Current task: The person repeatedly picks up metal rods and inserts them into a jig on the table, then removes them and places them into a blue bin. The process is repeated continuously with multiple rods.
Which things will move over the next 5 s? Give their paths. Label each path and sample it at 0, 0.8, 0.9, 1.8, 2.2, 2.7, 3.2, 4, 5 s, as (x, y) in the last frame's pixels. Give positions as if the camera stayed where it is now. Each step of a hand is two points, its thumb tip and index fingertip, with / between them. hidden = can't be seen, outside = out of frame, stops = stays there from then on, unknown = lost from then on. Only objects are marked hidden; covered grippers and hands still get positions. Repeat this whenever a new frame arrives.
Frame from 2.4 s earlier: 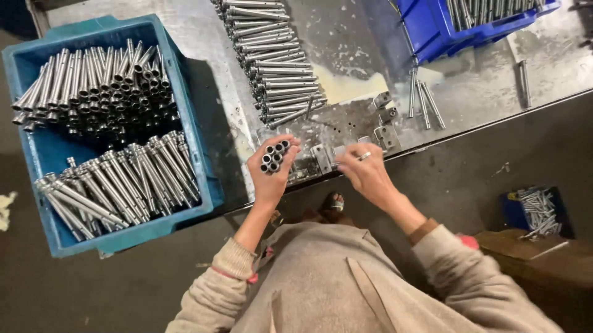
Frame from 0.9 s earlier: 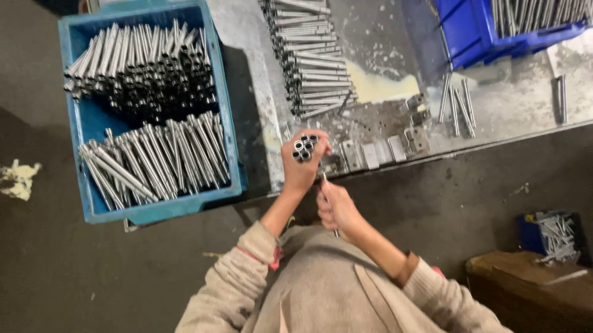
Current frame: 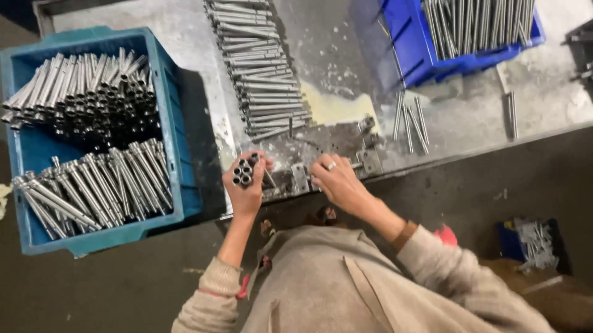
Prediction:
bundle of steel tubes: (246, 170) (271, 164) (273, 158) (270, 157) (268, 156) (261, 157) (255, 147) (269, 150) (258, 159)
steel tube: (332, 172) (434, 124) (434, 124) (434, 124) (434, 124) (434, 124) hidden hidden hidden
steel tube: hidden (304, 156) (317, 175) (289, 204) (279, 216) (338, 172) (439, 102) (427, 120) (427, 120)
steel tube: hidden hidden hidden hidden hidden hidden hidden (295, 199) (347, 164)
left hand: (263, 158)/(266, 155) (296, 156)/(295, 140) (293, 148)/(297, 135) (291, 150)/(295, 141) (286, 146)/(287, 130) (282, 145)/(284, 135) (274, 141)/(276, 130) (289, 133)/(296, 137) (281, 146)/(282, 140)
right hand: (312, 181)/(316, 177) (293, 154)/(292, 145) (326, 166)/(319, 186) (294, 195)/(290, 210) (284, 205)/(283, 225) (320, 172)/(322, 169) (434, 103)/(453, 85) (297, 181)/(289, 195) (329, 171)/(328, 167)

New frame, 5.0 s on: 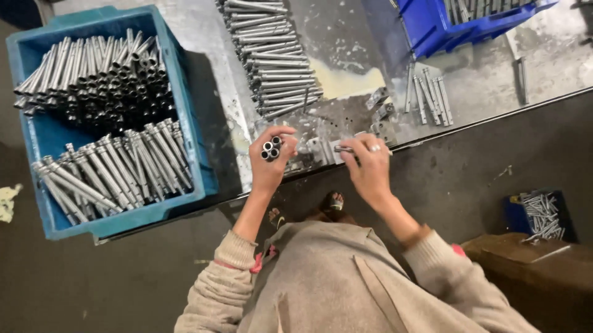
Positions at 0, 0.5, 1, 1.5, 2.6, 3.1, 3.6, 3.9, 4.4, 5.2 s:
bundle of steel tubes: (271, 149) (268, 153) (271, 152) (272, 143) (256, 148) (251, 152) (257, 141) (261, 142) (260, 150) (236, 152)
steel tube: (361, 150) (432, 140) (431, 105) stops
steel tube: hidden hidden (307, 140) (296, 189) (338, 151) (377, 113) (393, 97) stops
steel tube: hidden hidden hidden hidden hidden hidden (293, 190) (294, 198) (279, 216) (376, 137)
left hand: (295, 135)/(295, 129) (286, 140)/(287, 132) (283, 134)/(299, 126) (285, 132)/(305, 128) (260, 145)/(278, 126) (256, 159)/(267, 126) (259, 136)/(284, 121) (259, 141)/(288, 126) (253, 144)/(283, 129) (229, 147)/(258, 135)
right hand: (341, 158)/(340, 155) (400, 139)/(401, 134) (303, 146)/(305, 144) (303, 180)/(298, 195) (318, 165)/(321, 161) (371, 128)/(374, 114) (289, 179)/(281, 193) (288, 174)/(283, 190) (268, 205)/(276, 215) (363, 131)/(365, 128)

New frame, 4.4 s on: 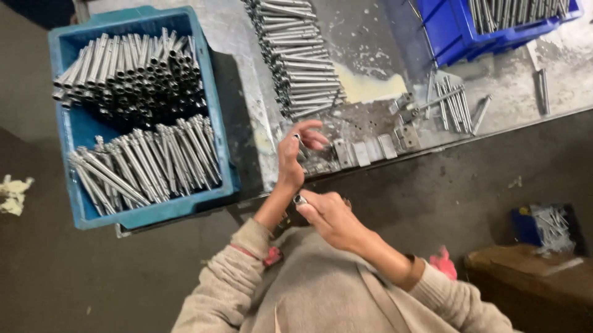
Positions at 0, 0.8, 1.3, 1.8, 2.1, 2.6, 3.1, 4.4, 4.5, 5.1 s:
bundle of steel tubes: (298, 142) (273, 143) (269, 148) (272, 144) (292, 137) hidden hidden hidden hidden hidden
steel tube: (313, 209) (406, 135) (442, 99) hidden hidden hidden hidden hidden hidden hidden
steel tube: hidden hidden hidden hidden (310, 143) (303, 187) (311, 182) (391, 82) stops
steel tube: hidden hidden hidden hidden hidden hidden hidden (325, 155) (308, 166) (303, 177)
left hand: (294, 134)/(320, 121) (269, 137)/(293, 127) (269, 143)/(290, 133) (274, 145)/(293, 129) (282, 140)/(305, 112) (273, 126)/(305, 120) (262, 125)/(295, 123) (290, 132)/(303, 94) (284, 126)/(303, 94) (276, 118)/(308, 106)
right hand: (303, 198)/(309, 208) (394, 128)/(395, 125) (425, 100)/(450, 78) (408, 105)/(408, 85) (296, 150)/(295, 137) (303, 171)/(296, 186) (310, 183)/(301, 175) (320, 147)/(312, 161) (310, 163)/(302, 178) (303, 157)/(301, 178)

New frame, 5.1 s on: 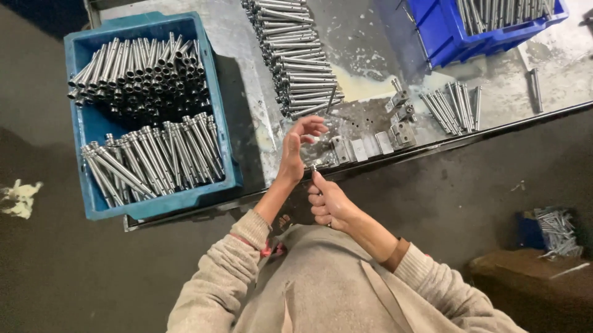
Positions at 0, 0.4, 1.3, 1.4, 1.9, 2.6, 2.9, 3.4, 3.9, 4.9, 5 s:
bundle of steel tubes: hidden hidden hidden hidden (170, 148) (169, 149) (173, 150) (310, 143) (306, 143) (300, 151) (301, 150)
steel tube: (321, 192) (335, 194) (428, 120) (435, 112) (435, 112) (435, 112) (435, 112) (435, 112) (435, 112) hidden hidden
steel tube: hidden hidden hidden hidden hidden hidden hidden (343, 159) (333, 186) (324, 209) (325, 207)
left hand: (292, 133)/(323, 120) (282, 142)/(302, 135) (202, 148)/(119, 157) (203, 144)/(125, 151) (198, 137)/(152, 140) (190, 135)/(147, 142) (196, 136)/(156, 140) (332, 141)/(316, 127) (326, 143)/(319, 132) (325, 152)/(320, 146) (325, 153)/(319, 147)
right hand: (317, 170)/(316, 191) (335, 192)/(324, 186) (410, 120)/(423, 100) (411, 123)/(426, 101) (404, 142)/(407, 131) (405, 155)/(398, 154) (407, 151)/(400, 148) (340, 166)/(333, 150) (333, 180)/(327, 192) (317, 179)/(318, 201) (318, 179)/(321, 201)

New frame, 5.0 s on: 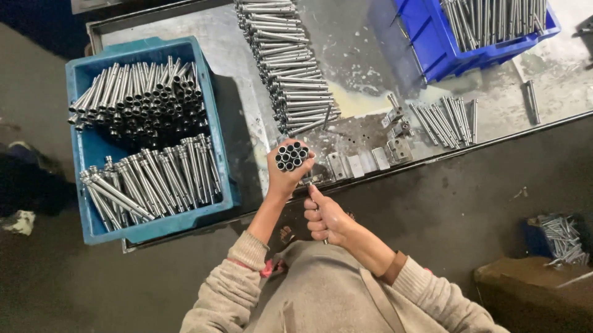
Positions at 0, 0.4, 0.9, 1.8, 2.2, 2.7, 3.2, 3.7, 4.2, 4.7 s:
bundle of steel tubes: (292, 156) (290, 158) (291, 152) (283, 158) (281, 158) (276, 154) (292, 158) (288, 165) (290, 166) (296, 154)
steel tube: (318, 213) (305, 214) (319, 208) (343, 144) (270, 64) hidden hidden hidden hidden hidden
steel tube: hidden hidden hidden hidden hidden (321, 141) (303, 209) (329, 197) (368, 171) (397, 112)
left hand: (315, 159)/(310, 153) (314, 156)/(308, 150) (316, 155)/(310, 147) (305, 156)/(299, 150) (300, 157)/(291, 147) (298, 149)/(289, 140) (313, 158)/(304, 146) (308, 159)/(297, 148) (310, 164)/(299, 155) (318, 154)/(306, 142)
right hand: (310, 184)/(314, 207) (304, 206)/(304, 227) (316, 189)/(307, 202) (329, 154)/(334, 158) (277, 75)/(264, 67) (317, 151)/(315, 153) (304, 186)/(299, 203) (330, 193)/(325, 194) (340, 186)/(338, 183) (345, 152)/(341, 137)

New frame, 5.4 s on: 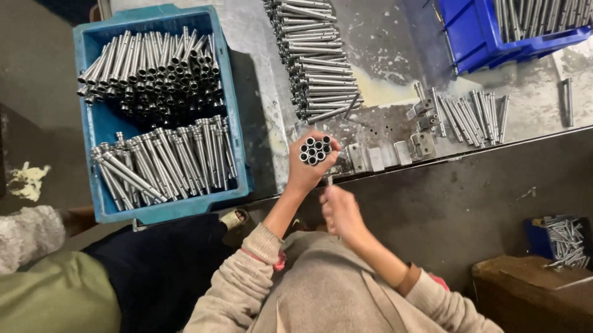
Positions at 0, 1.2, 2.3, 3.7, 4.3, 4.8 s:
bundle of steel tubes: (315, 150) (290, 176) (278, 160) (296, 157) (294, 164) (301, 160)
steel tube: (334, 205) (363, 169) (406, 123) hidden hidden hidden
steel tube: hidden hidden hidden (319, 223) (387, 179) hidden
left hand: (339, 150)/(336, 144) (315, 170)/(308, 162) (298, 152)/(291, 154) (316, 153)/(307, 148) (315, 160)/(312, 159) (325, 156)/(320, 139)
right hand: (327, 185)/(319, 198) (351, 183)/(350, 178) (403, 123)/(394, 108) (316, 212)/(313, 218) (369, 177)/(373, 174) (355, 142)/(351, 136)

